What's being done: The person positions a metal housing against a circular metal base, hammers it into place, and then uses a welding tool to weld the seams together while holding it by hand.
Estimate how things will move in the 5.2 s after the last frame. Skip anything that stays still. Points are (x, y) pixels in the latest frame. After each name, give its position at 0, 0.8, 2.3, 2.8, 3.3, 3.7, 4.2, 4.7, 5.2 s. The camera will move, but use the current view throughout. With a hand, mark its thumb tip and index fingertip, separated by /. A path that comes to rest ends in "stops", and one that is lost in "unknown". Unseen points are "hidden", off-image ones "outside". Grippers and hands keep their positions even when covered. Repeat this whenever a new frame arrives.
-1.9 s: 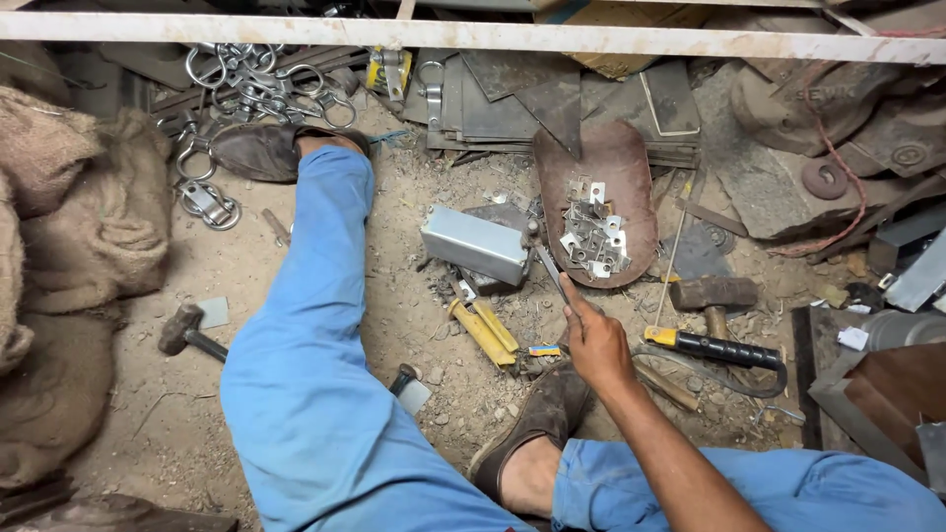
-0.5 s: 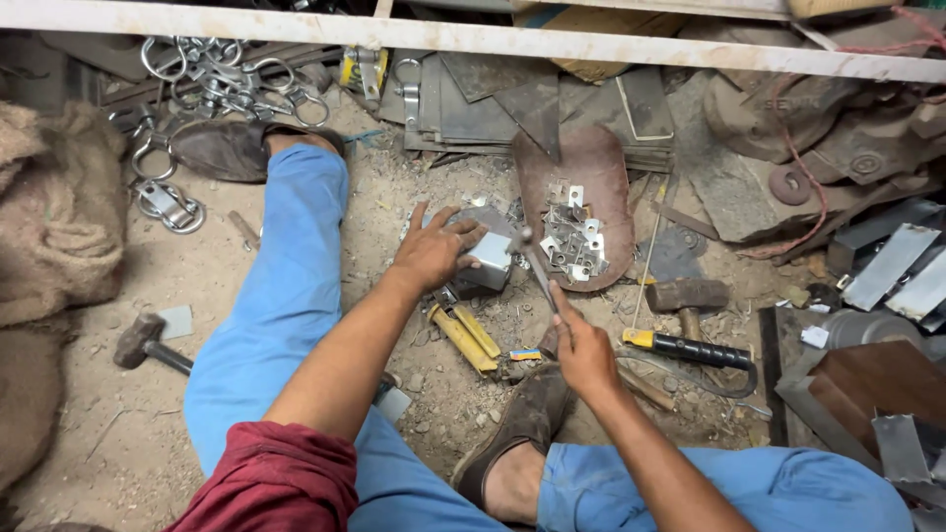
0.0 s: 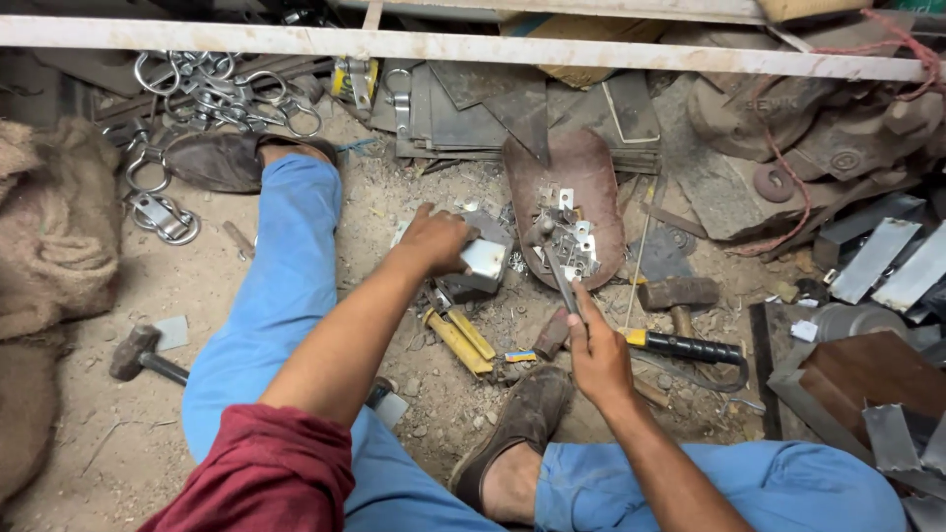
sheet metal box housing: (470, 257) (473, 238) (472, 228) (472, 228) (467, 229) (464, 219) (464, 248) stops
small ball-peen hammer: (559, 272) (567, 244) (520, 269) (524, 254) (542, 270) (574, 288) (566, 277) (548, 266) (528, 260)
left hand: (465, 272)/(474, 245) (486, 275)/(470, 278) (485, 269)/(477, 265) (480, 271)/(470, 263) (481, 266)/(470, 258) (474, 224)/(468, 217) (459, 207)/(459, 205) stops
right hand: (573, 320)/(580, 284) (576, 306)/(584, 263) (550, 322)/(536, 276) (550, 312)/(542, 268) (562, 327)/(564, 284) (587, 337)/(591, 302) (580, 333)/(584, 292) (566, 325)/(567, 285) (555, 318)/(551, 280)

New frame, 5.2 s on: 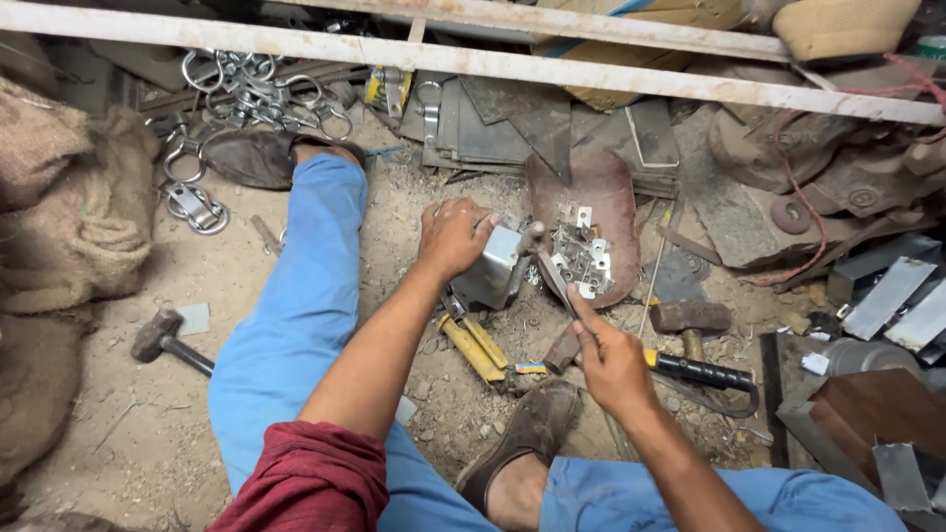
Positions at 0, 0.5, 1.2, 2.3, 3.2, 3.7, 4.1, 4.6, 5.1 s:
sheet metal box housing: (489, 263) (491, 265) (490, 264) (497, 232) (495, 235) (496, 233) (498, 235) (498, 239) (489, 238)
small ball-peen hammer: (553, 273) (554, 268) (582, 262) (560, 290) (525, 309) (526, 301) (557, 298) (550, 306) (585, 290)
left hand: (493, 219)/(491, 215) (495, 219)/(492, 217) (497, 222)/(496, 218) (500, 292)/(492, 283) (498, 296)/(495, 288) (499, 294)/(493, 286) (504, 292)/(494, 286) (502, 294)/(495, 291) (478, 227)/(477, 225)
right hand: (576, 332)/(574, 294) (573, 321)/(572, 285) (597, 311)/(599, 273) (576, 344)/(577, 306) (553, 357)/(540, 315) (557, 360)/(542, 316) (577, 348)/(572, 308) (571, 350)/(567, 310) (591, 339)/(600, 305)

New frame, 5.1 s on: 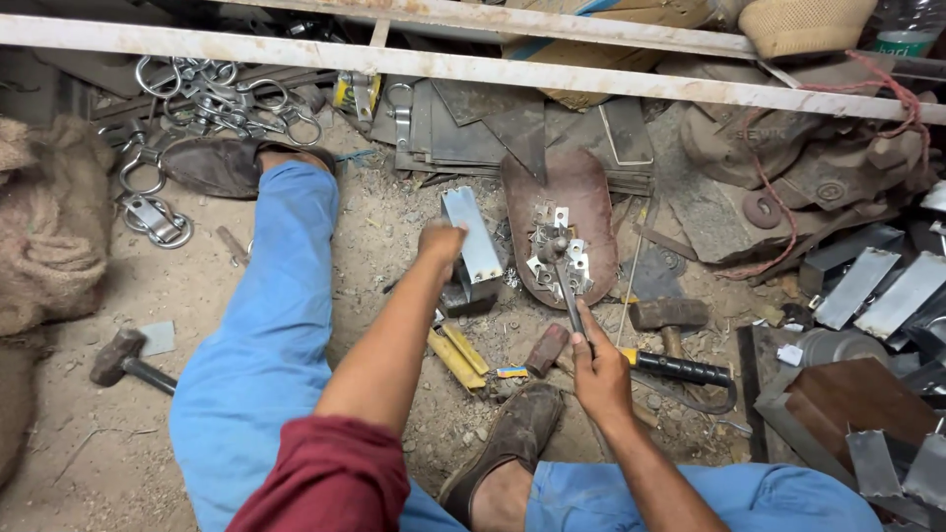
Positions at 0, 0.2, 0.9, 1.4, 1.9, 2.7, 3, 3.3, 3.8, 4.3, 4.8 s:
sheet metal box housing: (471, 239) (461, 245) (456, 277) (458, 278) (484, 248) (481, 244) (483, 239) (483, 237) (483, 237) (478, 236) (476, 235)
small ball-peen hammer: (568, 290) (566, 286) (538, 309) (528, 299) (578, 282) (561, 274) (516, 288) (527, 281) (527, 263) stops
left hand: (461, 228)/(460, 226) (459, 228)/(458, 229) (466, 257)/(457, 256) (469, 261)/(459, 257) (478, 239)/(478, 238) (481, 280)/(468, 280) (482, 283)/(473, 278) (487, 282)/(477, 280) (482, 280)/(473, 279) stops
right hand: (574, 339)/(583, 305) (573, 338)/(582, 306) (551, 349)/(550, 314) (543, 339)/(542, 302) (584, 331)/(593, 296) (578, 332)/(582, 285) (536, 334)/(529, 291) (545, 332)/(535, 291) (555, 321)/(548, 272) (563, 324)/(553, 283) (556, 320)/(545, 277)

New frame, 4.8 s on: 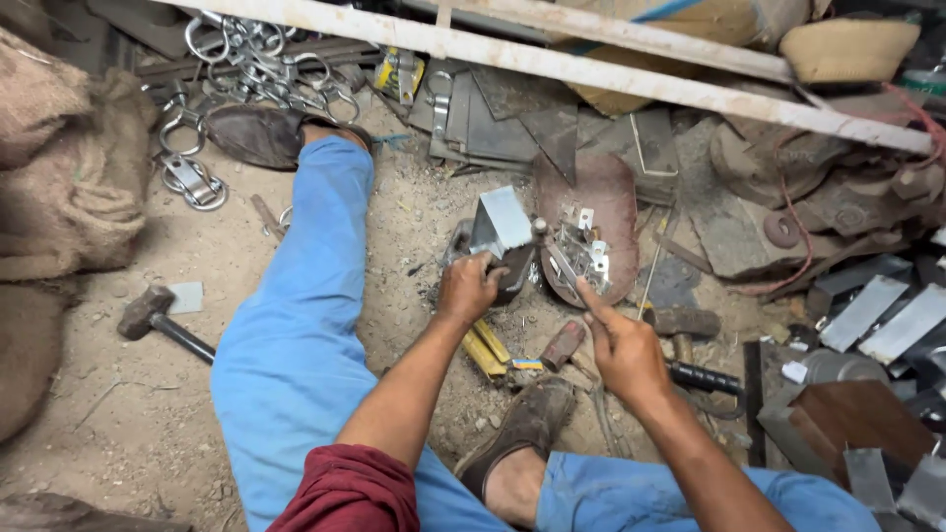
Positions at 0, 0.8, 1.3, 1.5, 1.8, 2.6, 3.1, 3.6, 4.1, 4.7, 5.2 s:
sheet metal box housing: (504, 229) (508, 230) (505, 241) (496, 258) (487, 264) (484, 271) (482, 272) (487, 255) (483, 249) (488, 235) (488, 250)
small ball-peen hammer: (562, 266) (543, 276) (619, 276) (643, 307) (671, 270) (604, 265) (596, 254) (663, 279) (642, 250) (641, 252) (622, 241)
left hand: (504, 273)/(494, 272) (508, 275)/(500, 266) (496, 245)/(493, 238) (502, 236)/(496, 232) (501, 248)/(496, 241) (501, 253)/(499, 248) (501, 256)/(500, 251) (501, 247)/(498, 246) (489, 221)/(495, 211) (488, 252)/(493, 224) (485, 258)/(490, 235)
right hand: (586, 317)/(580, 274) (561, 336)/(546, 289) (602, 329)/(610, 289) (601, 348)/(610, 315) (604, 342)/(612, 305) (575, 335)/(573, 297) (566, 320)/(567, 287) (607, 331)/(614, 299) (593, 329)/(603, 290) (587, 330)/(593, 295) (570, 320)/(576, 281)

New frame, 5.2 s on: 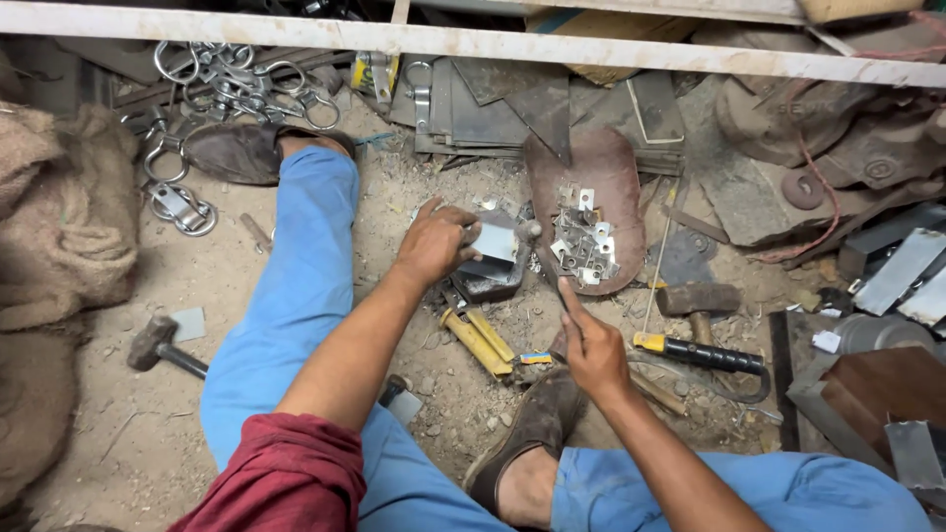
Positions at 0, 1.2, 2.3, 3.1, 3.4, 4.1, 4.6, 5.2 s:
small ball-peen hammer: (548, 269) (636, 452) (633, 438) stops
red-headed hammer with wooden handle: (562, 346) (562, 346) (562, 346) (562, 346) (562, 346) (594, 339) (579, 287) (559, 260)
thick steel bolt punch: (390, 390) (390, 390) (390, 390) (387, 374) (418, 268) (479, 211) stops
black and yellow welding electrode holder: (699, 353) (699, 353) (699, 353) (699, 353) (690, 356) (678, 363) stops
left hand: (476, 256)/(479, 232) (509, 226)/(522, 230) (421, 324)/(403, 314) (400, 354)/(379, 341) (421, 262)/(417, 271) (497, 224)/(484, 214) (496, 236)/(487, 215) (498, 233)/(478, 227)
right hand: (565, 317)/(565, 276) (680, 450)/(669, 448) (694, 360)/(700, 332) (633, 354)/(625, 341) (648, 418)/(640, 417) (639, 379)/(638, 358) (640, 356)/(634, 352) (598, 335)/(603, 316)

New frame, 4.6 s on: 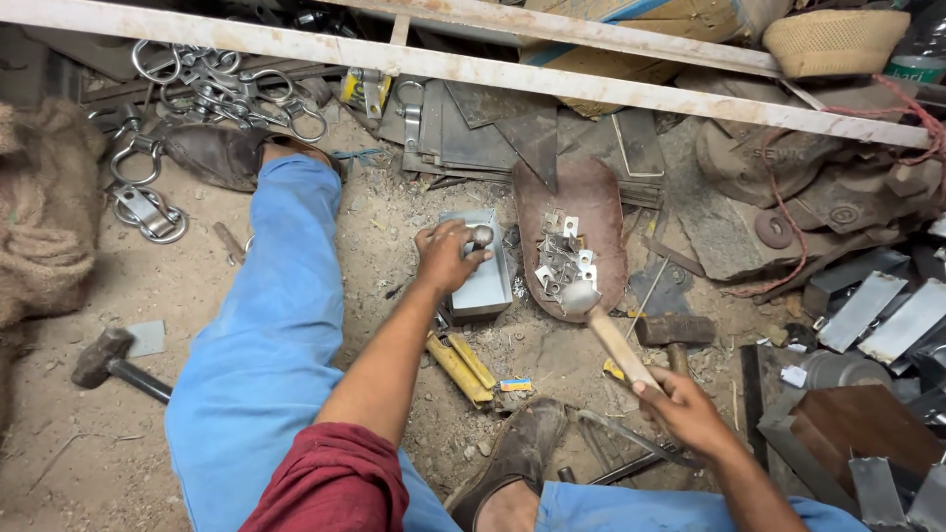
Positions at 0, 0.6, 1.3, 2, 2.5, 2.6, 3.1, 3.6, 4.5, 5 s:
sheet metal box housing: (477, 267) (477, 267) (477, 267) (477, 267) (487, 262) (486, 261) (499, 257) (498, 260) (474, 255) (480, 259)
red-headed hammer with wooden handle: (608, 332) (615, 313) (772, 235) (585, 308) (584, 378) (584, 376) (582, 370) stops
thick steel bolt punch: (477, 241) (479, 237) (483, 233) (434, 213) (448, 278) (447, 275) hidden hidden (439, 256) (447, 262)
left hand: (489, 259)/(481, 237) (492, 256)/(471, 248) (493, 256)/(475, 246) (430, 197)/(428, 210) (472, 271)/(442, 282) (474, 271)/(443, 277) (496, 288)/(506, 281) (519, 294)/(531, 284) (446, 268)/(434, 260) (458, 265)/(444, 266)
right hand: (630, 386)/(623, 381) (593, 365)/(597, 346) (722, 295)/(689, 279) (589, 346)/(596, 361) (594, 390)/(606, 380) (595, 392)/(606, 380) (593, 387)/(600, 373) (597, 388)/(601, 372) (592, 387)/(603, 382) (591, 388)/(600, 384)

